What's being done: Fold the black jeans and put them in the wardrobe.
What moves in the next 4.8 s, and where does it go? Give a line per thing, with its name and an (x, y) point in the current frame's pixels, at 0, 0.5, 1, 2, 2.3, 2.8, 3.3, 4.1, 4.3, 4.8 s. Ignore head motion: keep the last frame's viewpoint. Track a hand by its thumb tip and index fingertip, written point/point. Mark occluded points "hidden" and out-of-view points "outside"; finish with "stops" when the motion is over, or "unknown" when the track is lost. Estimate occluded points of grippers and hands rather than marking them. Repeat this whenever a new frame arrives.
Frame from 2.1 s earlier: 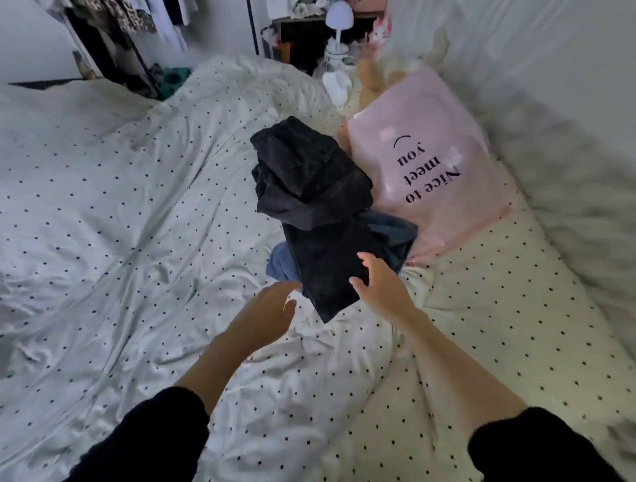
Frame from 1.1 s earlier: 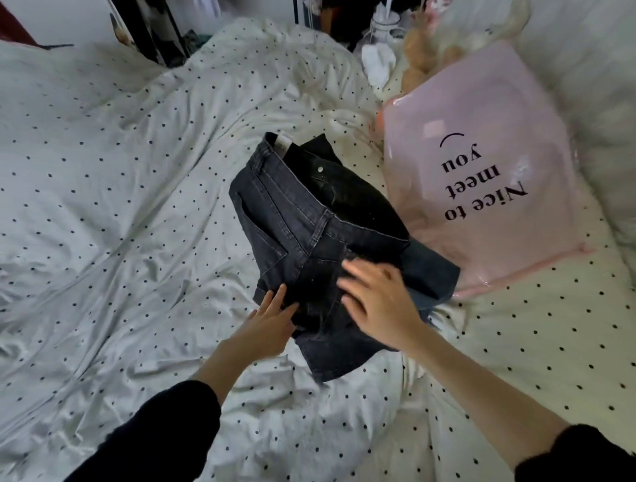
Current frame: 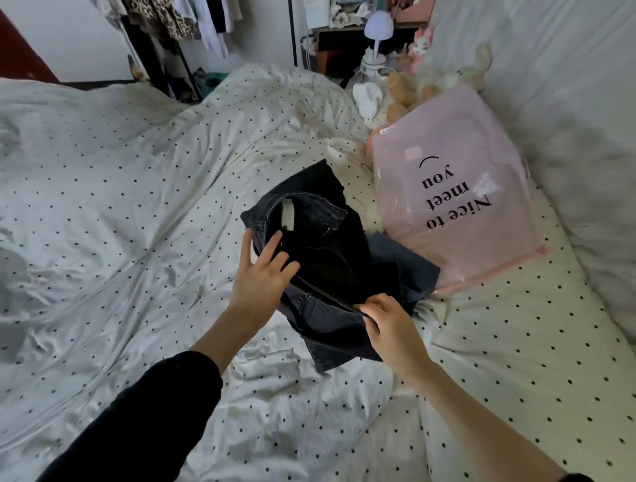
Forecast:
black jeans: (323, 268) (311, 271) (313, 269) outside hidden hidden hidden outside outside outside
left hand: (253, 291)/(279, 273) (255, 323)/(274, 303) (251, 284)/(278, 260) unknown
right hand: (368, 320)/(358, 310) (373, 363)/(358, 337) (385, 361)/(372, 344) unknown

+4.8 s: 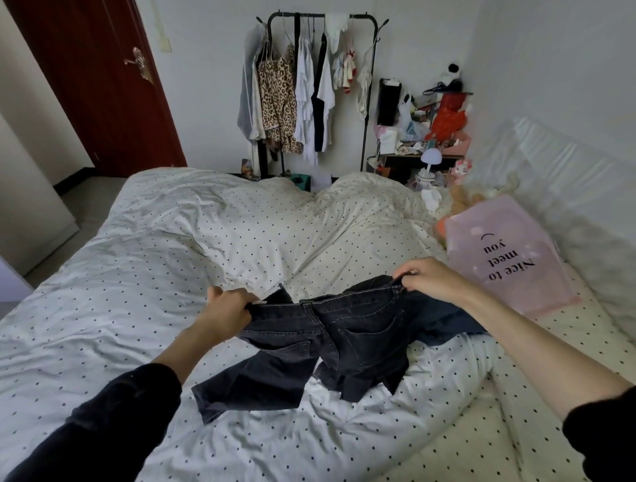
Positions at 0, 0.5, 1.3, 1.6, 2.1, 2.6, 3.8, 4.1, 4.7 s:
black jeans: (323, 343) (322, 340) (328, 166) (319, 167) (306, 208) (306, 164) outside (147, 132) (78, 337)
left hand: (240, 304)/(260, 295) (242, 293)/(251, 289) (292, 3)/outside (296, 49)/(319, 49) (259, 27)/(271, 40) outside/(227, 3) outside outside outside
right hand: (401, 283)/(390, 281) (392, 256)/(383, 252) (390, 12)/outside (336, 63)/(336, 50) (317, 108)/(315, 94) outside outside outside (39, 260)/(52, 250)

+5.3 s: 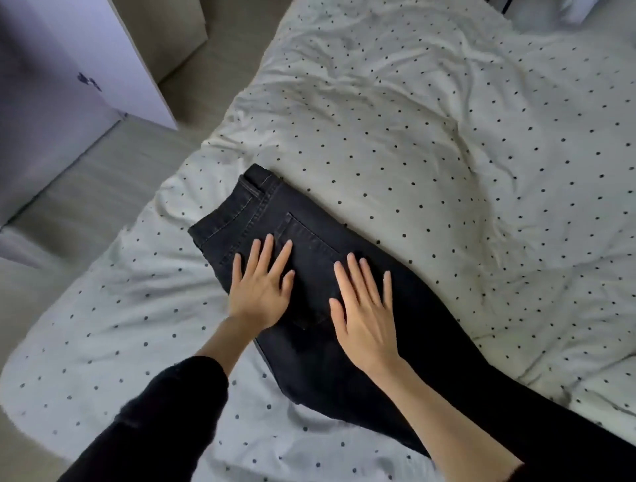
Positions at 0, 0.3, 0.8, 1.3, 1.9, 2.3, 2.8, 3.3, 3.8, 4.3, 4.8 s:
black jeans: (383, 348) (428, 371) (464, 411) (528, 454) (555, 467) (530, 446) (406, 360) (400, 366) (408, 349) (338, 311) (343, 323)
left hand: (290, 269)/(285, 237) (326, 300)/(323, 267) (475, 419)/(464, 381) outside outside outside/(574, 471) (469, 450)/(478, 410) (497, 471)/(503, 433) (414, 377)/(417, 340) (376, 394)/(372, 351) (391, 409)/(398, 363)
right hand: (334, 300)/(339, 268) (358, 336)/(360, 306) (549, 476)/(543, 446) outside outside outside outside/(580, 480) (557, 470)/(548, 464) (457, 432)/(443, 393) (412, 421)/(441, 383) (455, 401)/(490, 371)

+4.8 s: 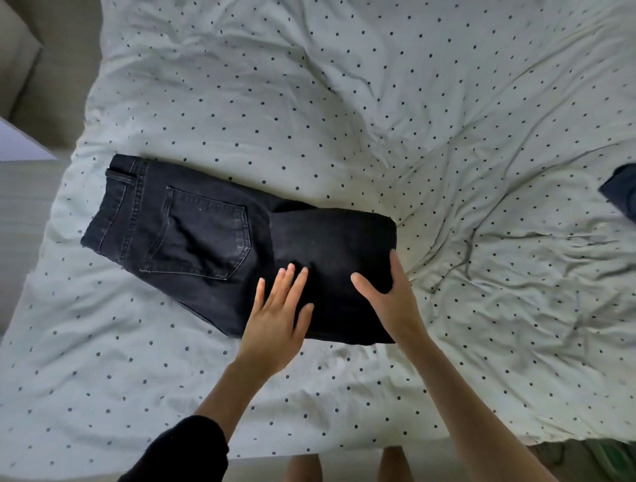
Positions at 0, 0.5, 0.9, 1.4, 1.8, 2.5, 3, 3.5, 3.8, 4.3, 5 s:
black jeans: (243, 253) (170, 252) (187, 248) (179, 234) (189, 238) (186, 237) (108, 216) (148, 228) (181, 232) (196, 233) (106, 206)
left hand: (308, 301)/(303, 265) (166, 284)/(165, 256) (154, 257)/(122, 246) (102, 189)/(73, 165) (160, 210)/(142, 181) (169, 232)/(176, 209) (45, 190)/(121, 224) (125, 253)/(116, 198) (136, 284)/(145, 203) (145, 253)/(167, 222) (57, 257)/(64, 206)
right hand: (350, 271)/(377, 240) (183, 192)/(173, 183) (204, 253)/(226, 193) (154, 249)/(164, 205) (175, 240)/(187, 214) (211, 240)/(213, 238) (83, 179)/(78, 175) (132, 251)/(144, 196) (140, 286)/(194, 225) (191, 298)/(202, 242) (146, 235)/(107, 196)

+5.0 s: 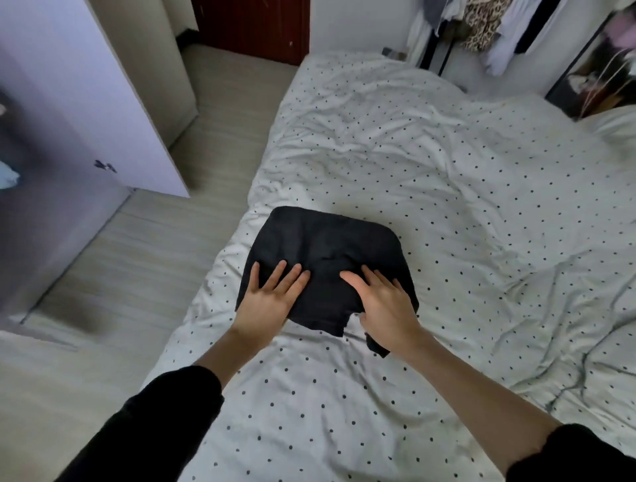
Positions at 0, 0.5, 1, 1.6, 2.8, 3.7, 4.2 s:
black jeans: (326, 268) outside outside outside hidden outside outside
left hand: (282, 298)/(306, 263) outside outside outside unknown
right hand: (364, 300)/(343, 265) outside outside outside unknown

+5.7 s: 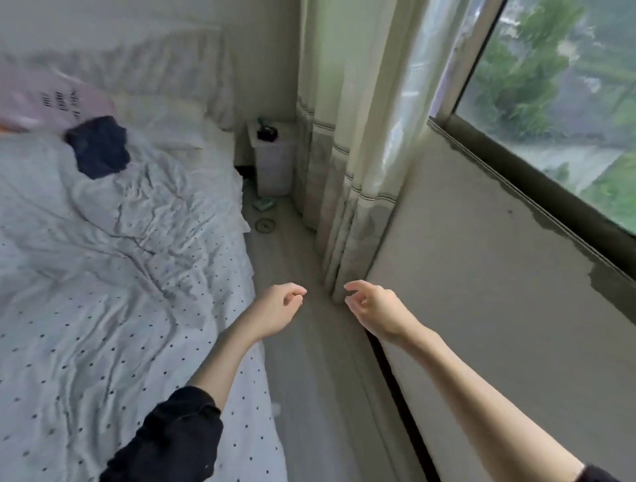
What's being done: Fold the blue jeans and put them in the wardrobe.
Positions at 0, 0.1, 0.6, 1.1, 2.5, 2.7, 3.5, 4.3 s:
blue jeans: (97, 146) (97, 146) (97, 146) (97, 146) (98, 138) (89, 113) (112, 106) (128, 105)
left hand: (298, 296)/(307, 293) (284, 265)/(292, 264) (238, 174)/(239, 175) (163, 114)/(164, 118) (119, 153)/(115, 150) (79, 116)/(75, 116) (61, 47)/(50, 44) (68, 56)/(69, 56)
right hand: (349, 296)/(343, 287) (332, 261)/(325, 255) (262, 137)/(253, 139) (187, 98)/(180, 100) (115, 125)/(117, 127) (96, 92)/(91, 95) (58, 52)/(61, 61) (97, 55)/(80, 64)

